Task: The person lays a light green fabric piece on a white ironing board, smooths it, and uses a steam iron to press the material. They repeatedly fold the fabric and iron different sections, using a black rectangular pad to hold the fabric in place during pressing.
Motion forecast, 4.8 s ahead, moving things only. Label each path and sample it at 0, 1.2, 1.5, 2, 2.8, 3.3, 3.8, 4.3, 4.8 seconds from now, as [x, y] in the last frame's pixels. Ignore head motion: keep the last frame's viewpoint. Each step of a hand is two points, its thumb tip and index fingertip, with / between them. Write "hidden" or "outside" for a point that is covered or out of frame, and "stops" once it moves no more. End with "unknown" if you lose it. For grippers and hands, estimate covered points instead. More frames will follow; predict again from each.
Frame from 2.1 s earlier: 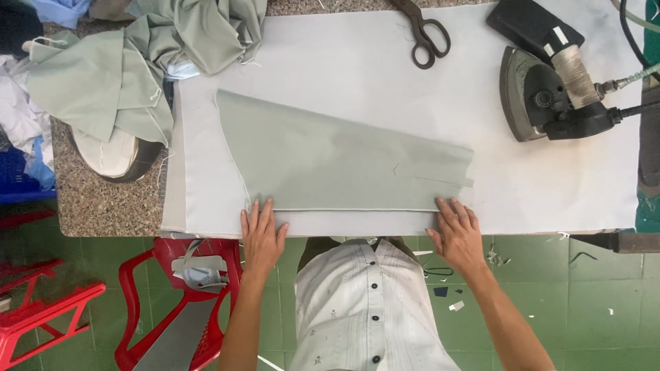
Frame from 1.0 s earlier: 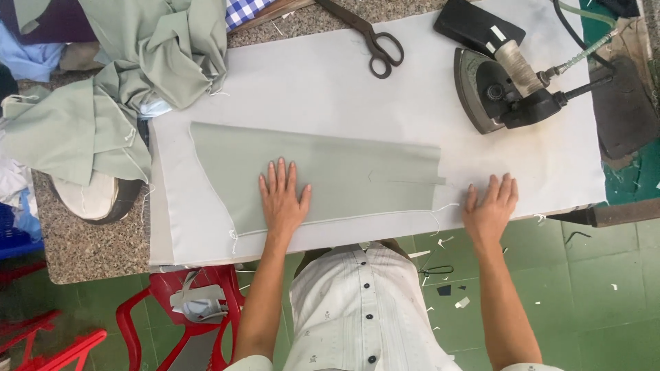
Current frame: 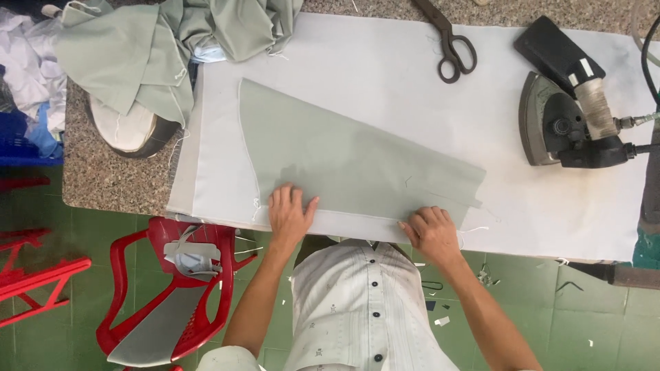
steam iron: [567, 124] [567, 124] [567, 124] [567, 124] [518, 122] [504, 173] [507, 178] [539, 152] [550, 146]
black rectangular pad: [555, 52] [555, 52] [555, 52] [555, 52] [555, 52] [555, 52] [543, 71] [451, 123] [445, 197]
left hand: [320, 199]/[302, 194] [327, 202]/[310, 196] [323, 203]/[305, 204] [339, 172]/[324, 145] [330, 168]/[317, 142] [498, 92]/[512, 55] [531, 90]/[554, 57] [462, 151]/[447, 113] [464, 224]/[447, 195]
right hand: [401, 225]/[412, 221] [386, 194]/[389, 172] [385, 195]/[388, 172] [381, 184]/[393, 165] [558, 102]/[588, 78] [561, 156]/[572, 152] [570, 171]/[585, 166] [600, 142]/[624, 126] [610, 175]/[620, 147]

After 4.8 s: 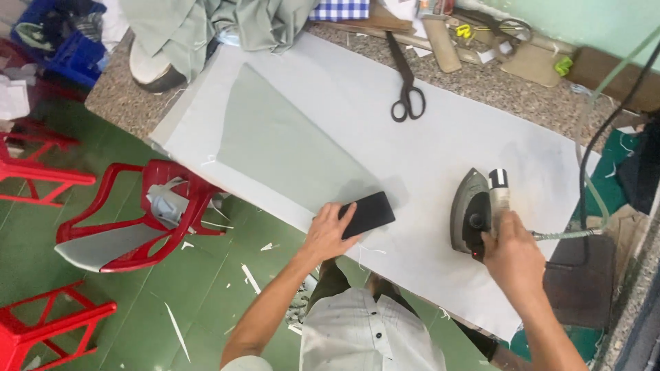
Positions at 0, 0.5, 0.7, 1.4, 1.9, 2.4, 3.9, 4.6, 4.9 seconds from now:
steam iron: [482, 214] [505, 220] [474, 204] [306, 121] [290, 91] [310, 116] [352, 158] [354, 161] [350, 155]
black rectangular pad: [365, 214] [388, 226] [379, 235] [379, 235] [379, 235] [379, 235] [298, 203] [257, 121] [257, 121]
left hand: [361, 235]/[355, 204] [369, 233]/[372, 203] [320, 174]/[320, 150] [242, 113]/[233, 101] [243, 115]/[234, 104] [244, 114]/[231, 100] [294, 224]/[289, 194] [345, 198]/[340, 184] [403, 233]/[387, 207]
right hand: [486, 235]/[503, 215] [487, 194]/[495, 202] [434, 178]/[455, 160] [239, 82]/[259, 76] [223, 50]/[242, 45] [249, 74]/[270, 73] [317, 128]/[333, 125] [317, 130]/[332, 123] [311, 132]/[328, 130]

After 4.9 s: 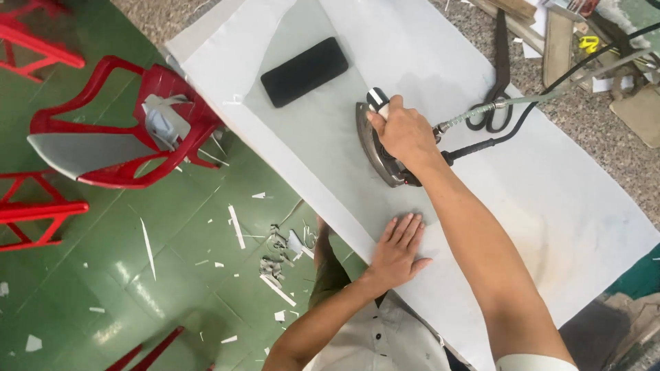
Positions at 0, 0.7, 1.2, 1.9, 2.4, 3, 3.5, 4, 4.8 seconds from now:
steam iron: [390, 142] [397, 158] [412, 181] [429, 209] [437, 202] [441, 219] [516, 240] [513, 240] [455, 178]
black rectangular pad: [304, 72] [304, 72] [304, 72] [304, 72] [310, 67] [351, 115] [421, 210] [424, 213] [315, 144]
left hand: [432, 259]/[423, 224] [436, 261]/[424, 225] [431, 264]/[430, 246] [374, 252]/[373, 245] [329, 89]/[316, 48] [344, 137]/[377, 116] [403, 220]/[440, 219] [406, 222]/[444, 220] [323, 165]/[326, 137]
right hand: [372, 115]/[391, 117] [379, 131]/[399, 137] [396, 156]/[413, 162] [414, 189]/[433, 195] [417, 191]/[437, 190] [423, 198]/[440, 205] [514, 244]/[545, 244] [498, 271]/[532, 259] [453, 160]/[479, 155]

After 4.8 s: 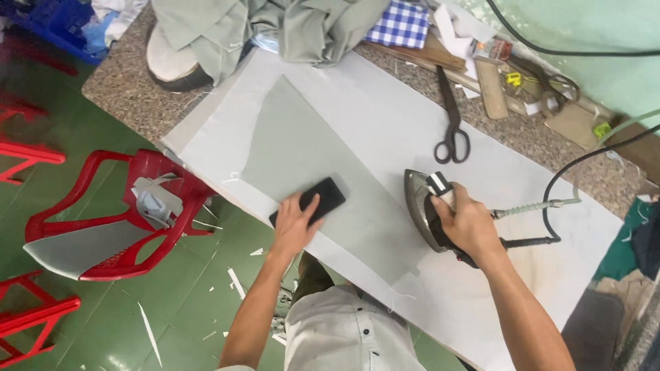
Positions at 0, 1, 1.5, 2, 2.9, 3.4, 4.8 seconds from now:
steam iron: [438, 214] [272, 79] [293, 77] [370, 105] [259, 114] [249, 133] [242, 162]
black rectangular pad: [310, 204] [316, 145] [318, 141] [276, 77] [283, 81] [278, 73] [276, 70]
left hand: [322, 222]/[320, 197] [338, 176]/[347, 157] [333, 172]/[344, 152] [282, 108]/[300, 87] [270, 86]/[300, 87] [266, 73]/[299, 78] [277, 96]/[300, 75]
right hand: [433, 201]/[452, 191] [252, 83]/[269, 76] [272, 76]/[291, 70] [362, 89]/[382, 83] [246, 95]/[267, 106] [244, 115]/[260, 129] [229, 146]/[248, 160]

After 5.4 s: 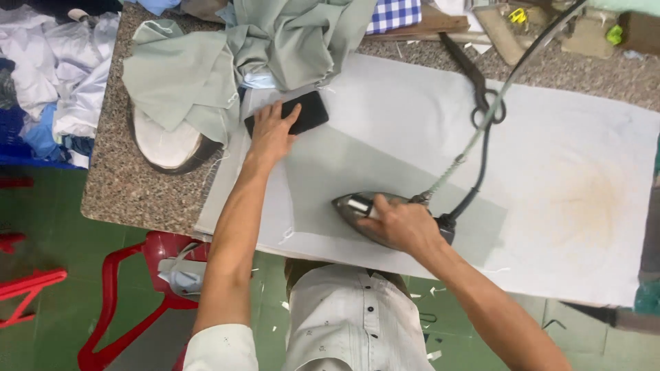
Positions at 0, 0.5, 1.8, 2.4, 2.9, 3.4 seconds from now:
steam iron: [384, 218] [487, 155] [400, 170] [387, 209] [406, 232] [345, 218]
black rectangular pad: [290, 115] [347, 184] [299, 138] [300, 138] [299, 138] [308, 152]
left hand: [295, 134]/[300, 107] [356, 199]/[349, 176] [303, 144]/[303, 133] [301, 144]/[301, 133] [307, 145]/[301, 134] [309, 157]/[319, 149]
right hand: [361, 224]/[381, 209] [477, 139]/[498, 130] [391, 160]/[404, 145] [376, 191]/[393, 199] [402, 216]/[417, 223] [322, 224]/[342, 213]

